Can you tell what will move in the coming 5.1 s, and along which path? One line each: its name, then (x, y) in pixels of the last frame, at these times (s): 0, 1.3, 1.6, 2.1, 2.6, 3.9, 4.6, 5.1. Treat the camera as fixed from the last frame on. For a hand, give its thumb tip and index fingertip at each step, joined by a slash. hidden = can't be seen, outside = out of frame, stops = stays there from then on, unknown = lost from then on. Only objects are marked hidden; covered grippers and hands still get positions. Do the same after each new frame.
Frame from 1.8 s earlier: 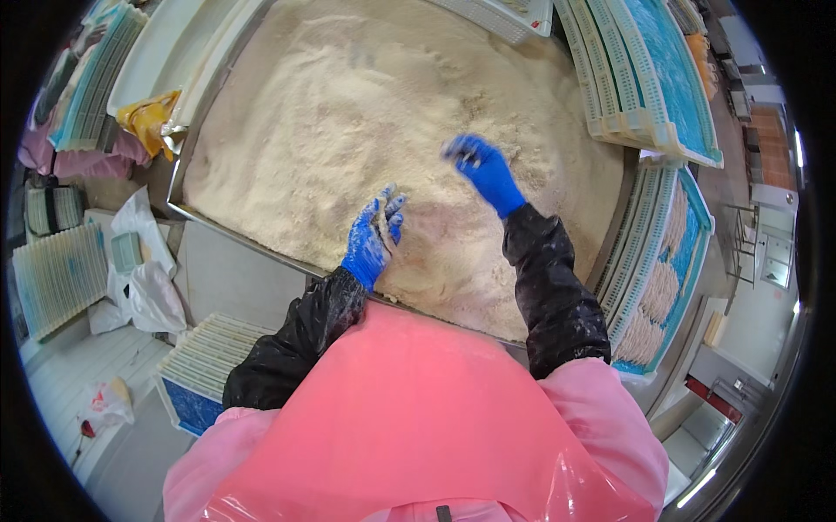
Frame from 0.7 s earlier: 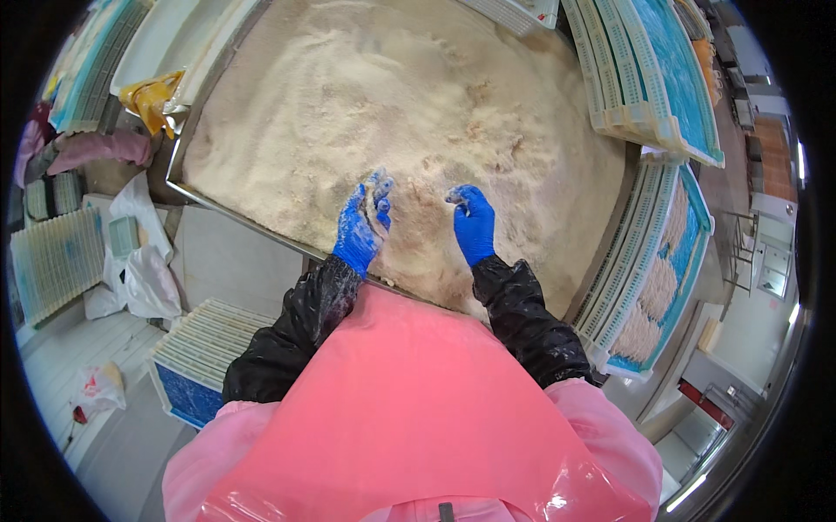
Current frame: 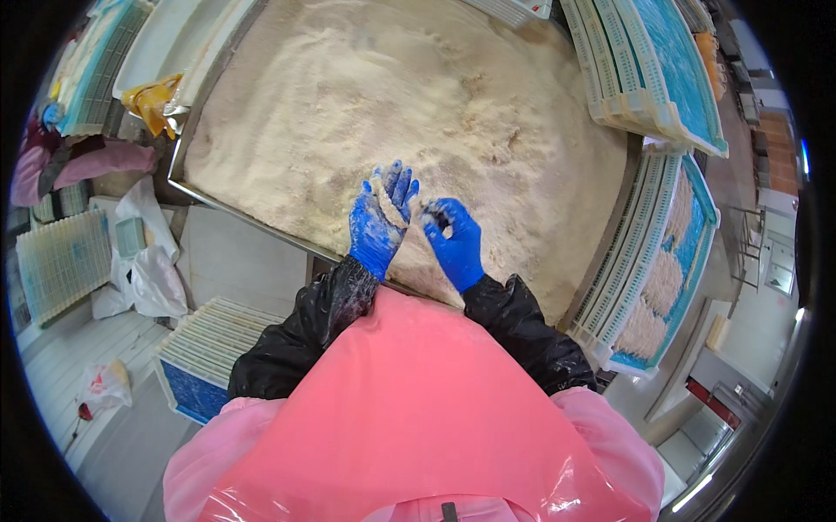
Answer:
breaded chicken strip: (388, 206) hidden (689, 262) hidden hidden hidden hidden hidden
left hand: (364, 182)/(385, 162) (646, 263)/(645, 218) (670, 293)/(675, 245) (501, 270)/(495, 229) (423, 229)/(439, 209) (426, 220)/(438, 204) (404, 184)/(410, 162) (406, 190)/(407, 167)
right hand: (426, 220)/(429, 206) (636, 274)/(639, 237) (704, 272)/(702, 243) (709, 207)/(711, 195) (486, 195)/(492, 174) (501, 162)/(495, 161) (454, 211)/(458, 195) (471, 227)/(476, 210)

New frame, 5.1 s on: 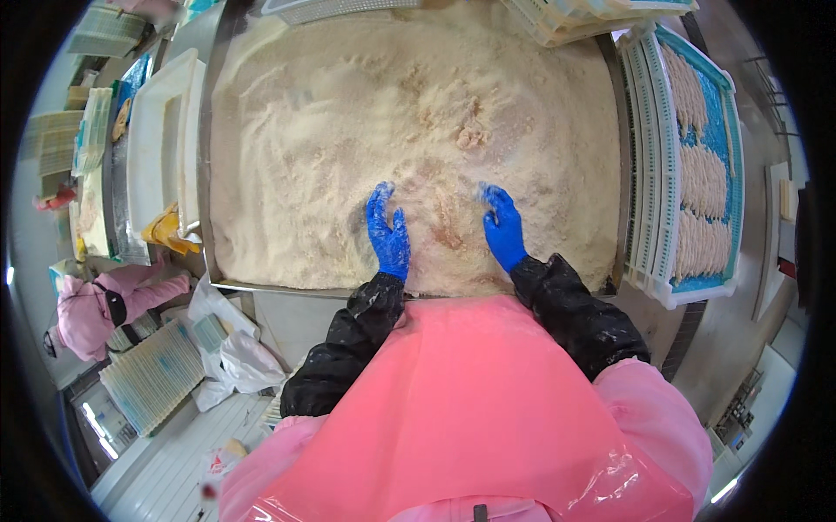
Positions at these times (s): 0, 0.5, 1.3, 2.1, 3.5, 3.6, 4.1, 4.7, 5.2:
breaded chicken strip: (447, 224) (540, 221) (690, 222) hidden hidden hidden hidden hidden hidden
breaded chicken strip: hidden hidden hidden hidden hidden hidden hidden (440, 213) (397, 201)
left hand: (401, 209)/(391, 189) (411, 191)/(445, 178) (415, 192)/(439, 202) (436, 200)/(445, 201) (413, 220)/(417, 213) (405, 221)/(399, 207) (412, 209)/(449, 194) (417, 227)/(423, 203) (392, 202)/(391, 185)
right hand: (479, 214)/(475, 196) (420, 206)/(427, 176) (704, 223)/(687, 216) (711, 158)/(707, 136) (498, 219)/(484, 213) (505, 219)/(497, 204) (428, 238)/(419, 206) (479, 206)/(473, 186) (469, 228)/(465, 213)

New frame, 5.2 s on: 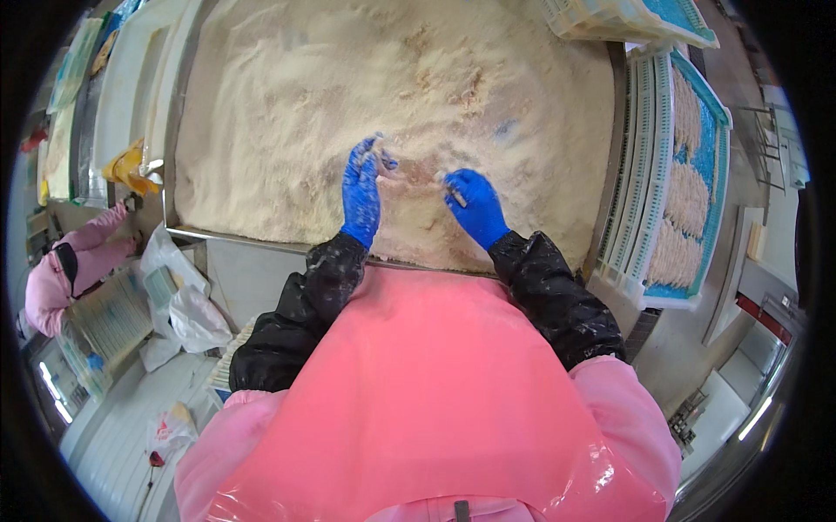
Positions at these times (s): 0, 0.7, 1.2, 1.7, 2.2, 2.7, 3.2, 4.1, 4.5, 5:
breaded chicken strip: (380, 157) (392, 182) (452, 194) (577, 203) (670, 217) (704, 211) hidden hidden hidden hidden
left hand: (374, 157)/(375, 140) (367, 161)/(383, 141) (431, 160)/(441, 132) (519, 171)/(521, 141) (660, 199)/(650, 155) (572, 221)/(556, 167) (403, 195)/(415, 167) (405, 186)/(407, 165) (403, 185)/(402, 164) (385, 150)/(394, 138)
right hand: (448, 198)/(446, 181) (431, 206)/(432, 188) (485, 204)/(493, 172) (559, 195)/(551, 147) (682, 207)/(672, 173) (707, 211)/(707, 199) (512, 108)/(508, 88) (470, 107)/(468, 106) (455, 152)/(468, 142) (454, 100)/(447, 87)

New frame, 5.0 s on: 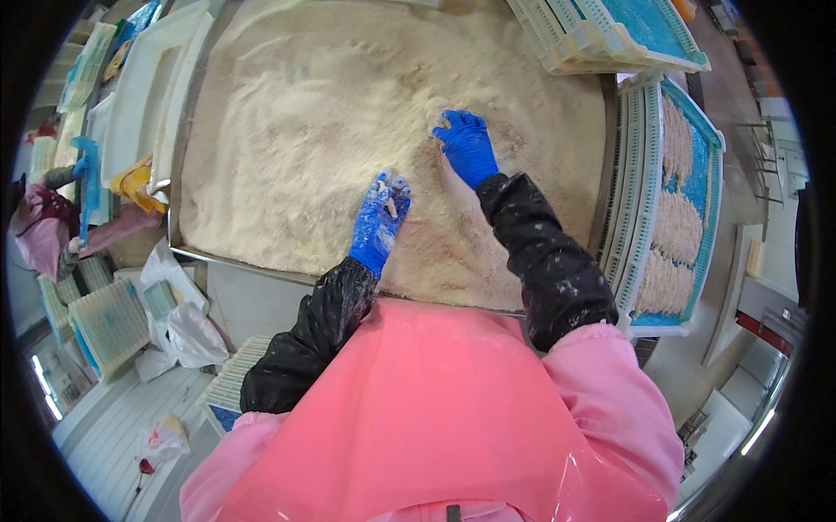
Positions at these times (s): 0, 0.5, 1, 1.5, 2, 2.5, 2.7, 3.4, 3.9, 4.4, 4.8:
breaded chicken strip: hidden hidden hidden (385, 219) (428, 230) (441, 228) (446, 237) (417, 234) (396, 232) (417, 225) hidden
left hand: (379, 188)/(388, 174) (367, 185)/(363, 169) (366, 186)/(368, 170) (371, 205)/(390, 190) (416, 210)/(435, 190) (438, 226)/(456, 203) (428, 216)/(448, 197) (408, 217)/(430, 197) (379, 205)/(399, 185) (404, 197)/(410, 173) (466, 218)/(461, 182)
right hand: (446, 138)/(440, 125) (461, 119)/(462, 109) (485, 251)/(477, 238) (456, 247)/(460, 228) (440, 252)/(439, 232) (458, 249)/(458, 230) (457, 261)/(460, 242) (415, 232)/(417, 198) (479, 164)/(477, 148) (431, 236)/(432, 225) (454, 230)/(466, 187)

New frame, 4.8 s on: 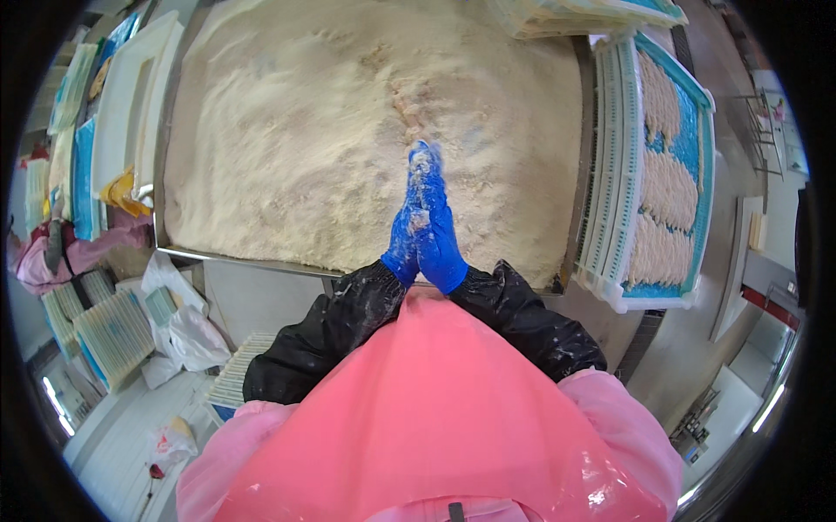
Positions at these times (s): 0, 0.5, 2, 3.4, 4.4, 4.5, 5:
breaded chicken strip: hidden hidden (362, 195) (354, 209) (361, 208) (361, 211) (361, 215)
curled raw chicken piece: hidden hidden (417, 141) (417, 141) (434, 143) (439, 145) (441, 139)
left hand: (430, 187)/(425, 152) (473, 199)/(485, 163) (345, 175)/(365, 159) (347, 195)/(354, 175) (350, 188)/(363, 173) stops
right hand: (415, 198)/(428, 155) (508, 227)/(530, 165) (457, 199)/(452, 185) outside (436, 149)/(440, 134) (436, 151)/(440, 136) (435, 148)/(432, 135)

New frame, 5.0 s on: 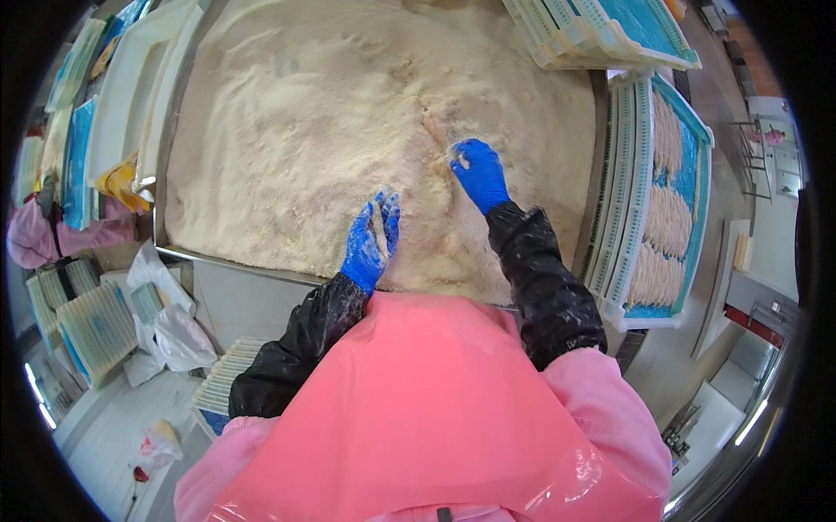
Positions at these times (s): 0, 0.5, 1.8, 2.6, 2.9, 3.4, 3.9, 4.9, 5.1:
breaded chicken strip: (379, 230) (365, 229) (379, 221) (405, 216) (431, 221) (532, 238) (661, 258) hidden hidden
curled raw chicken piece: (460, 158) (416, 176) stops
left hand: (369, 206)/(380, 191) (351, 208)/(365, 192) (367, 201)/(382, 182) (391, 193)/(408, 171) (418, 195)/(435, 172) (515, 212)/(519, 184) (666, 269)/(667, 219) (388, 232)/(372, 207) (413, 234)/(404, 207)
right hand: (453, 167)/(451, 153) (457, 206)/(454, 198) (464, 215)/(475, 197) (427, 238)/(431, 219) (451, 235)/(454, 227) (552, 227)/(549, 187) (673, 255)/(664, 225) (468, 228)/(471, 208) (451, 233)/(459, 220)

